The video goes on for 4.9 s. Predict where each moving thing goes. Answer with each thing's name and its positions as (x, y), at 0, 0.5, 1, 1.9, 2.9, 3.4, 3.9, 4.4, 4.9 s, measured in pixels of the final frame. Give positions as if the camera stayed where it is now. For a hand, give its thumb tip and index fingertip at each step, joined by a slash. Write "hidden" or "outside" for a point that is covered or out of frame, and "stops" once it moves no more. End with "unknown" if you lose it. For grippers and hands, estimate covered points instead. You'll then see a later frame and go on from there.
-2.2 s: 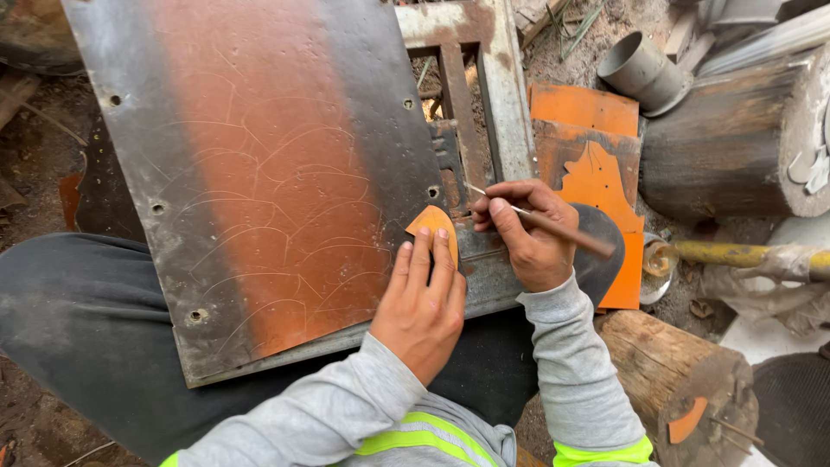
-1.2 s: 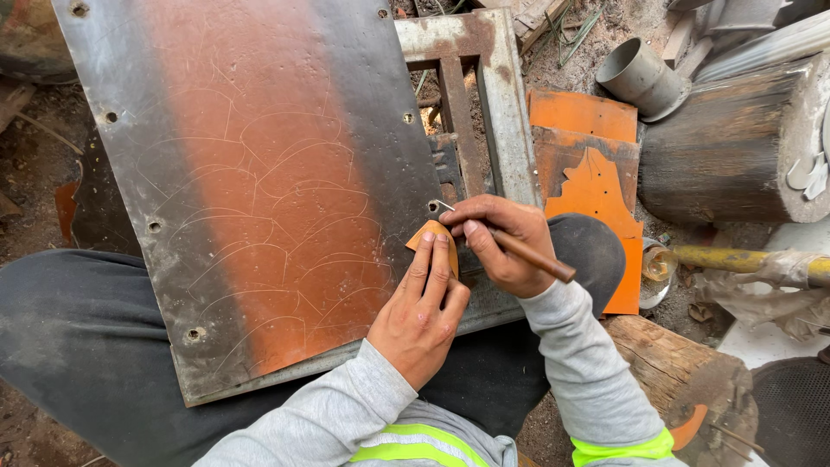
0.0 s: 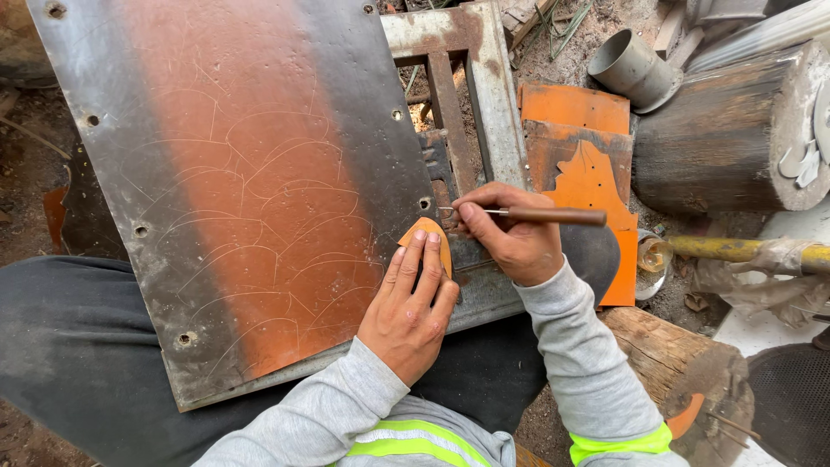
wooden-handled metal scriber: (525, 214) (506, 207) (498, 242) (508, 299) (499, 339) (488, 370) (520, 363) (490, 361) (509, 360)
small curved orange template: (433, 237) (432, 238) (430, 237) (429, 238) (434, 236) (436, 241) (441, 251) stops
left hand: (440, 298)/(441, 283) (438, 297)/(441, 282) (440, 297)/(444, 274) (437, 298)/(444, 268) (439, 300)/(438, 264) (444, 305)/(439, 267) (425, 285)/(433, 268) stops
right hand: (468, 209)/(461, 205) (450, 215)/(441, 210) (446, 226)/(442, 222) (468, 264)/(461, 260) (467, 298)/(461, 291) (463, 325)/(457, 318) (476, 329)/(470, 321) (450, 319)/(445, 308) (470, 323)/(468, 318)

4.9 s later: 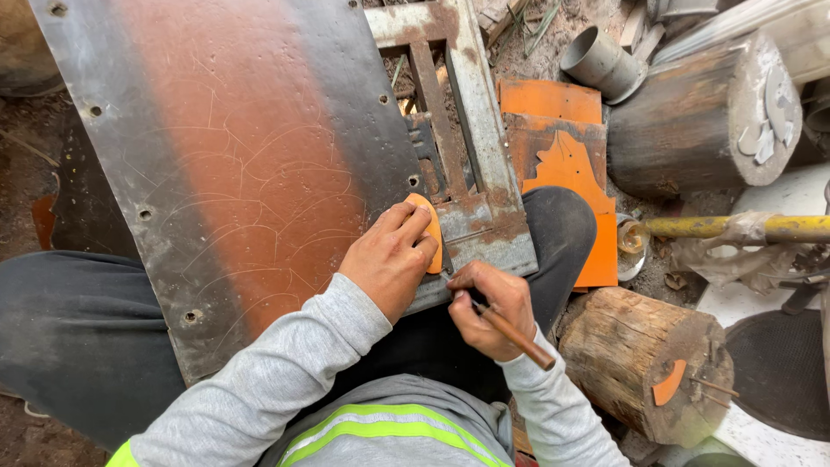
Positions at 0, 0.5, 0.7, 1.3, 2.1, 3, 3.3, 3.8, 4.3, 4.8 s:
wooden-handled metal scriber: (499, 323) (492, 151) (418, 145) (419, 154) (519, 271) (446, 283) (440, 289) (446, 294) (442, 308) (479, 241)
small curved orange template: (431, 228) (419, 212) (398, 216) (400, 216) (429, 225) (426, 218) (425, 214) (426, 224) (425, 231) (413, 223)
left hand: (415, 263)/(424, 244) (447, 270)/(435, 235) (449, 271)/(437, 238) (445, 273)/(438, 241) (412, 265)/(418, 249) (410, 257)/(412, 166) (407, 247)/(415, 170) (430, 262)/(413, 179) (432, 277)/(415, 185) (347, 203)/(333, 158)
right hand: (460, 292)/(459, 286) (450, 188)/(444, 184) (400, 194)/(398, 193) (399, 198)/(399, 196) (477, 254)/(476, 249) (416, 264)/(416, 247) (410, 267)/(409, 248) (428, 274)/(431, 274) (419, 287)/(427, 293) (435, 231)/(452, 208)

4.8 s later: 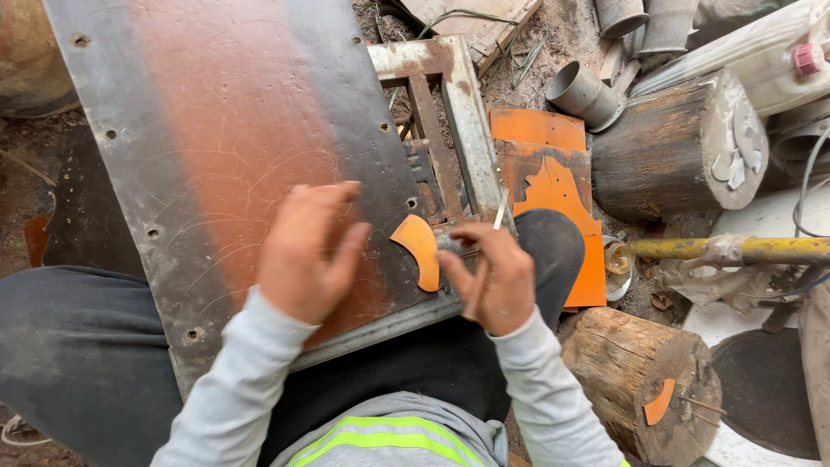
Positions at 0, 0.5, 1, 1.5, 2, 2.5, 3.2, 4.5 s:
wooden-handled metal scriber: (484, 263) (458, 245) (520, 200) (501, 242) (488, 280) (524, 216) (495, 230) (465, 264)
small curved orange template: (421, 246) (423, 243) (504, 185) (472, 226) (462, 261) (494, 201) (446, 217) (405, 237)
large dark metal sheet with orange stripe: (255, 157) (261, 155) (260, 155) (262, 156) (277, 177) (285, 201) stops
left hand: (361, 227)/(350, 186) (182, 261)/(163, 242) (161, 244)/(128, 219) (110, 181)/(96, 139) (123, 192)/(113, 158) (321, 342)/(325, 329) (396, 261)/(415, 207) (359, 223)/(374, 205)
right hand: (442, 253)/(458, 232) (428, 237)/(438, 203) (496, 187)/(505, 178) (476, 222)/(469, 221) (466, 262)/(456, 261) (504, 198)/(497, 193) (458, 209)/(462, 206) (441, 254)/(434, 238)

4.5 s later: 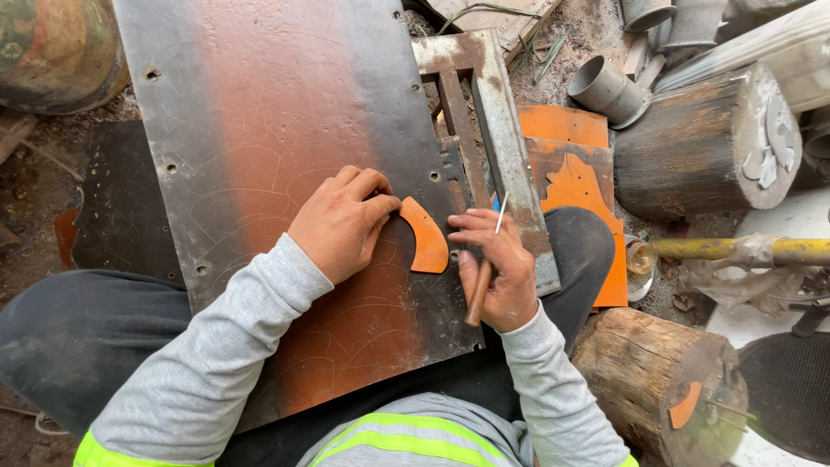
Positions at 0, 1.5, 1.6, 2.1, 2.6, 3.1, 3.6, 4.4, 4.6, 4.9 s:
wooden-handled metal scriber: (488, 263) (503, 262) (498, 265) (493, 267) (496, 266) (471, 267) stops
left hand: (380, 220)/(395, 203) outside/(493, 449) outside outside (452, 395)/(473, 391) (373, 222)/(391, 209) (375, 222)/(387, 207) (369, 221)/(385, 209) (366, 220)/(384, 207) (365, 226)/(388, 214)
right hand: (463, 252)/(456, 237) (473, 247)/(469, 233) (464, 255)/(466, 239) (461, 260)/(461, 241) (462, 261)/(462, 241) (436, 274)/(438, 247) (436, 275)/(438, 252) stops

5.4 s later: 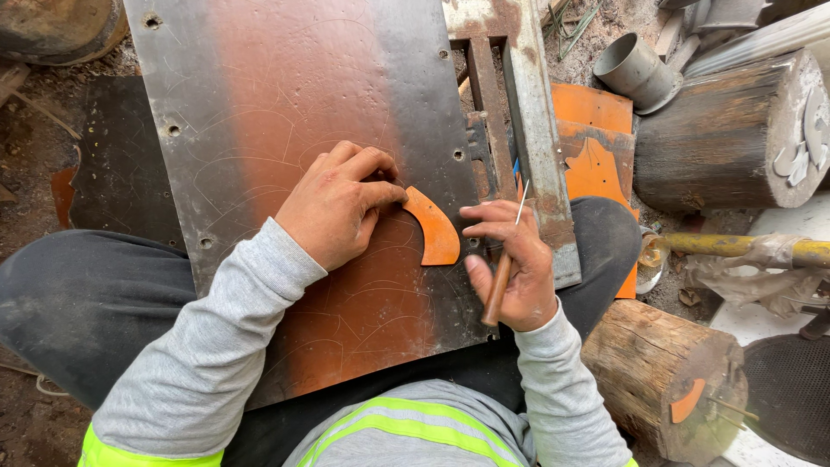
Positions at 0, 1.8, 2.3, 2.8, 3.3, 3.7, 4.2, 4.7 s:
wooden-handled metal scriber: (507, 257) (490, 258) (490, 258) (489, 258) (490, 259) (573, 236) (559, 230) (553, 198)
left hand: (380, 206)/(403, 196) (376, 205)/(400, 193) (376, 205)/(400, 192) (374, 198)/(400, 178) (417, 253)/(432, 219) (430, 253)/(428, 232) (415, 246)/(431, 229) (414, 248)/(431, 228)
right hand: (467, 261)/(469, 233) (453, 263)/(458, 241) (451, 264)/(458, 241) (452, 264)/(457, 242) (452, 265)/(458, 241) (573, 224)/(539, 189) (579, 208)/(523, 210) (521, 180)/(512, 171)

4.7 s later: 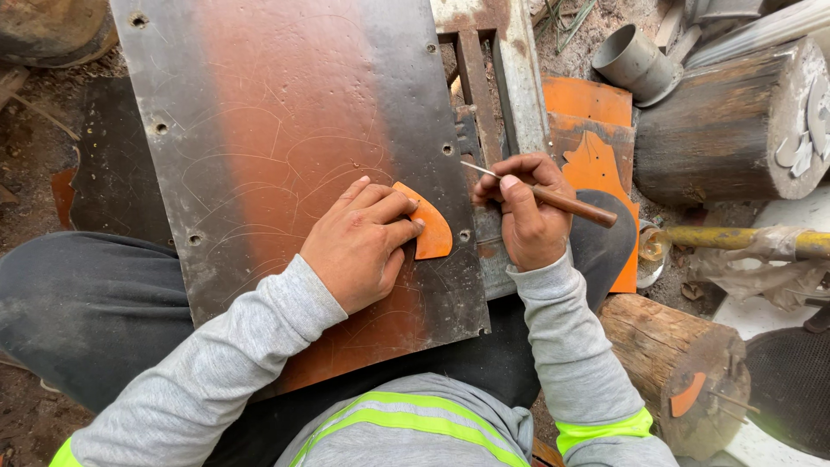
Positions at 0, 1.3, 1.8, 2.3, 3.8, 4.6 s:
wooden-handled metal scriber: (541, 195) (475, 193) (505, 264) (494, 318) (498, 311) (516, 267)
left hand: (400, 247)/(418, 227) (417, 262)/(416, 242) (415, 266)/(418, 235) (415, 266)/(418, 235) (408, 257)/(415, 228) (414, 260)/(392, 175)
right hand: (508, 177)/(500, 168) (443, 185)/(429, 193) (474, 240)/(462, 241) (470, 283)/(458, 279) (471, 280)/(461, 280) (468, 249)/(460, 237)

